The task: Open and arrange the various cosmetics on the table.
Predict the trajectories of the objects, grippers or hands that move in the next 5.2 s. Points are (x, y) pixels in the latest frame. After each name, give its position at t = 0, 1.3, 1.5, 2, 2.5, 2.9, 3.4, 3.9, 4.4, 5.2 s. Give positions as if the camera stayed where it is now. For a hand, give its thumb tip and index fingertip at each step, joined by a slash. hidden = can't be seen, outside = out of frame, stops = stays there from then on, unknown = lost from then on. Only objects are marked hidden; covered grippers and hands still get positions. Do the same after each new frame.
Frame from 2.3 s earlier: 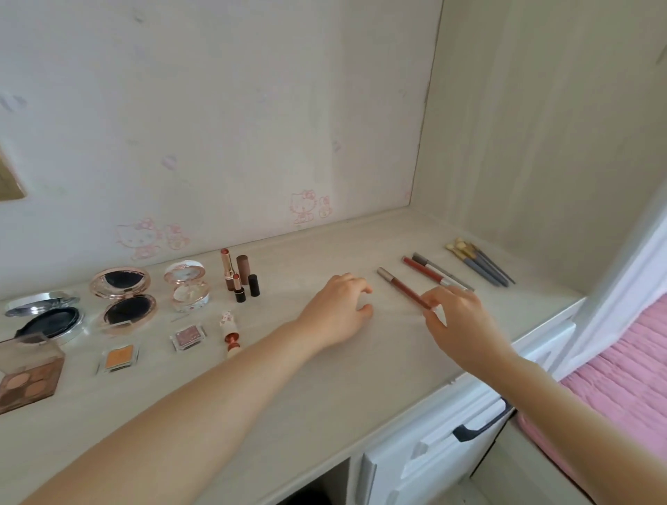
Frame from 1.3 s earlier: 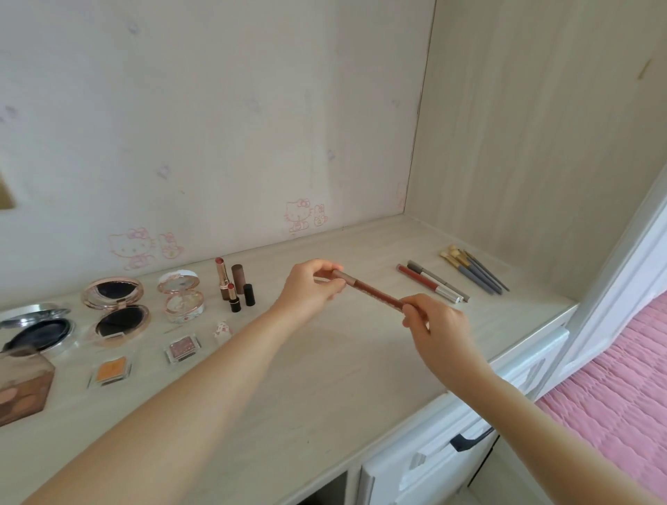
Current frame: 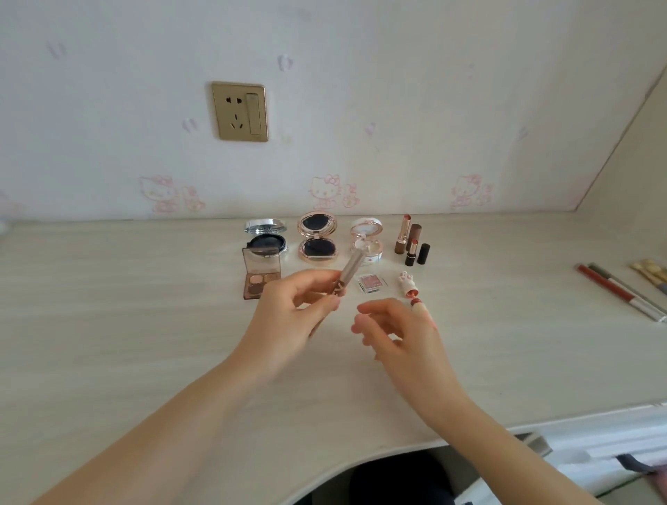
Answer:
brown lip gloss tube: (328, 307) (346, 326) (345, 324) (338, 321) (335, 321) (330, 318) (331, 320) (333, 321) (334, 318) (360, 327)
rose-gold lip gloss applicator cap: (351, 267) (377, 325) (376, 325) (370, 320) (368, 320) (366, 317) (371, 319) (368, 320) (371, 317) (425, 287)
left hand: (337, 297)/(348, 273) (341, 330)/(342, 317) (339, 327)/(340, 316) (336, 327)/(337, 314) (333, 328)/(335, 313) (329, 325)/(331, 311) (331, 328)/(333, 313) (331, 328)/(335, 314) (330, 326)/(332, 312) (354, 340)/(368, 312)
right hand: (358, 318)/(356, 310) (365, 331)/(371, 325) (385, 305)/(369, 324) (378, 311)/(369, 315) (381, 315)/(372, 318) (379, 322)/(372, 315) (372, 321)/(377, 302) (379, 312)/(368, 322) (382, 318)/(370, 310) (438, 274)/(440, 266)

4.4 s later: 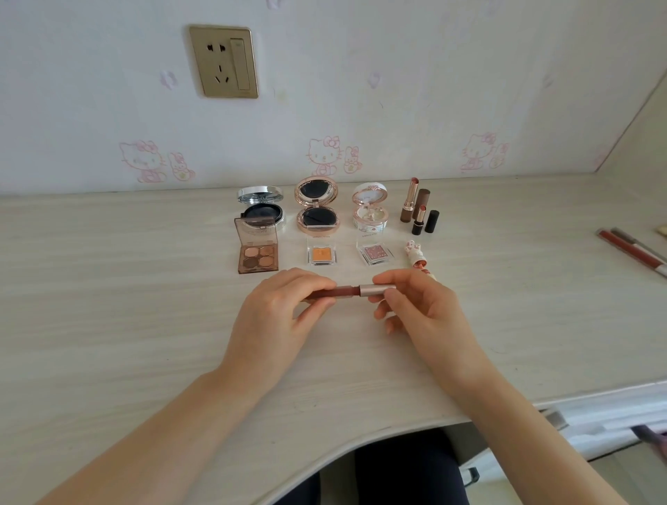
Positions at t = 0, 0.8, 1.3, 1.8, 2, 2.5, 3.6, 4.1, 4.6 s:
brown lip gloss tube: (336, 292) (369, 301) (495, 305) (487, 306) (477, 305) (464, 308) hidden (470, 290) (470, 290)
rose-gold lip gloss applicator cap: (376, 289) (437, 256) (494, 233) (464, 233) (447, 236) (425, 247) stops
left hand: (331, 301)/(334, 285) (358, 315)/(373, 284) (510, 349)/(510, 303) (507, 339)/(491, 299) (497, 332)/(477, 297) (484, 324)/(465, 298) (535, 292)/(530, 281) (608, 254)/(607, 240) (597, 241)/(622, 232)
right hand: (388, 291)/(375, 283) (451, 242)/(454, 232) (498, 214)/(492, 215) (461, 217)/(459, 220) (442, 220)/(440, 222) (417, 236)/(418, 237) (587, 286)/(571, 275) outside outside

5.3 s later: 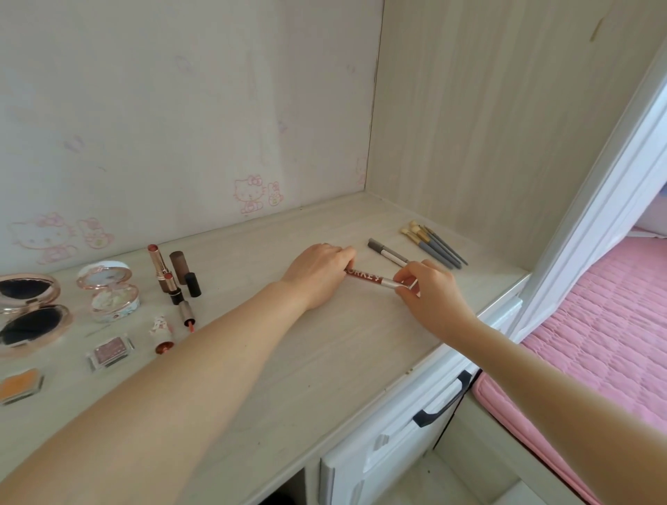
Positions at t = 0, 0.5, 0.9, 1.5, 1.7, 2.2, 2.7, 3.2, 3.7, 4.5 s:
red Colorkey lip gloss tube: (364, 276) (277, 293) (122, 366) outside outside outside outside outside outside (15, 450)
silver lip gloss applicator cap: (392, 283) (329, 294) (173, 354) (0, 452) outside (4, 450) outside outside outside (14, 416)
left hand: (340, 265)/(347, 265) (257, 300)/(262, 291) (105, 384)/(100, 370) outside outside outside outside outside outside outside/(0, 434)
right hand: (398, 286)/(397, 278) (337, 297)/(328, 287) (202, 335)/(192, 346) (54, 412)/(42, 431) (58, 418)/(42, 429) (52, 424)/(27, 430) (53, 428)/(9, 435) (30, 448)/(11, 423) (36, 419)/(41, 414) (90, 389)/(91, 357)

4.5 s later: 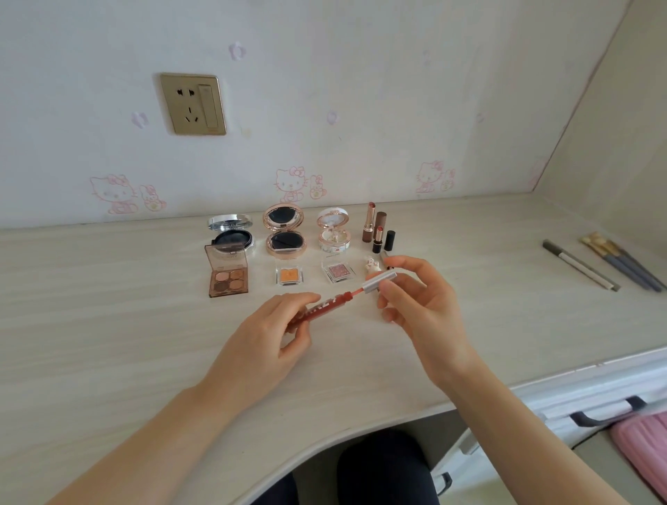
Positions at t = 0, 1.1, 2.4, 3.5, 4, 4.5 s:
red Colorkey lip gloss tube: (321, 309) (465, 309) (435, 304) (433, 295) stops
silver lip gloss applicator cap: (378, 281) (460, 236) (403, 257) stops
left hand: (306, 324)/(320, 296) (475, 353)/(474, 316) (456, 333)/(448, 316) (498, 309)/(495, 298) (549, 284)/(548, 274) (546, 255)/(549, 236)
right hand: (381, 285)/(382, 265) (461, 232)/(454, 223) (396, 251)/(399, 252) (506, 302)/(494, 290) (608, 305)/(592, 294) (610, 282)/(605, 271)

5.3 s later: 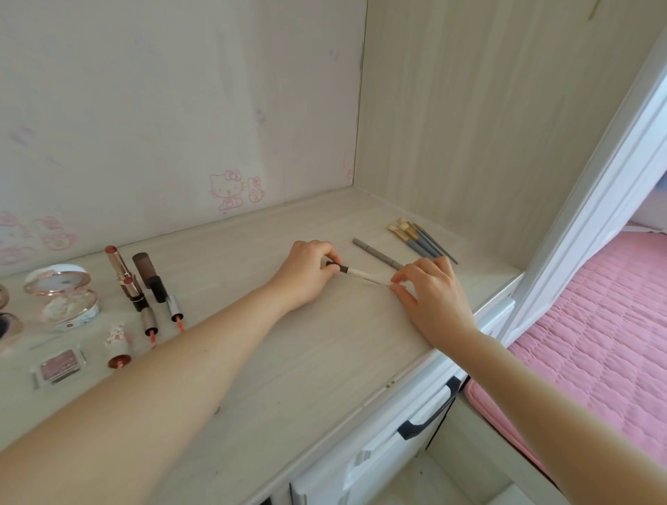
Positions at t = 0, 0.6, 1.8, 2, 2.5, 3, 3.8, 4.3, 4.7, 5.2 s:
white eyeliner pen: (368, 276) (294, 314) outside outside outside hidden hidden outside outside (4, 490)
dark gray eyeliner cap: (337, 267) (248, 292) outside (27, 380) (43, 458) (48, 475) (56, 473) (70, 453) (109, 421) (188, 367)
left hand: (335, 265)/(340, 266) (238, 303)/(241, 288) outside outside outside outside outside outside outside (4, 472)/(5, 456)
right hand: (393, 285)/(397, 282) (339, 333)/(326, 320) outside outside (10, 482)/outside (17, 494)/(15, 480) (54, 490)/(14, 495) (27, 483)/(17, 464) (62, 464)/(47, 439) (157, 406)/(132, 383)

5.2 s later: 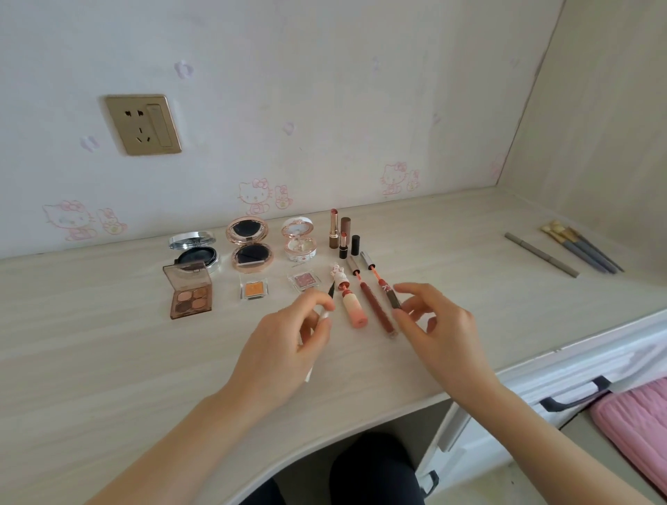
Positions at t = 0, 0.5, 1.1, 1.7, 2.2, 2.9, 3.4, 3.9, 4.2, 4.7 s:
white eyeliner pen: (319, 333) (407, 299) (410, 295) (413, 292) (400, 284) (395, 284) (384, 272) stops
dark gray eyeliner cap: (393, 299) (427, 286) (440, 294) (436, 294) (406, 284) (402, 288) (394, 286) (387, 284) hidden hidden
left hand: (331, 320)/(337, 310) (427, 300)/(423, 270) (444, 298)/(421, 288) (437, 313)/(432, 292) (422, 292)/(408, 288) (417, 291)/(405, 290) (454, 269)/(456, 264) (514, 245)/(505, 234) (512, 238)/(521, 222) (500, 244)/(502, 245)
right hand: (394, 312)/(389, 292) (439, 292)/(434, 283) (451, 301)/(456, 298) (455, 298)/(443, 289) (425, 285)/(413, 276) (420, 286)/(413, 276) (498, 278)/(491, 267) (565, 264)/(567, 250) (563, 266)/(562, 259) (563, 268)/(553, 262)

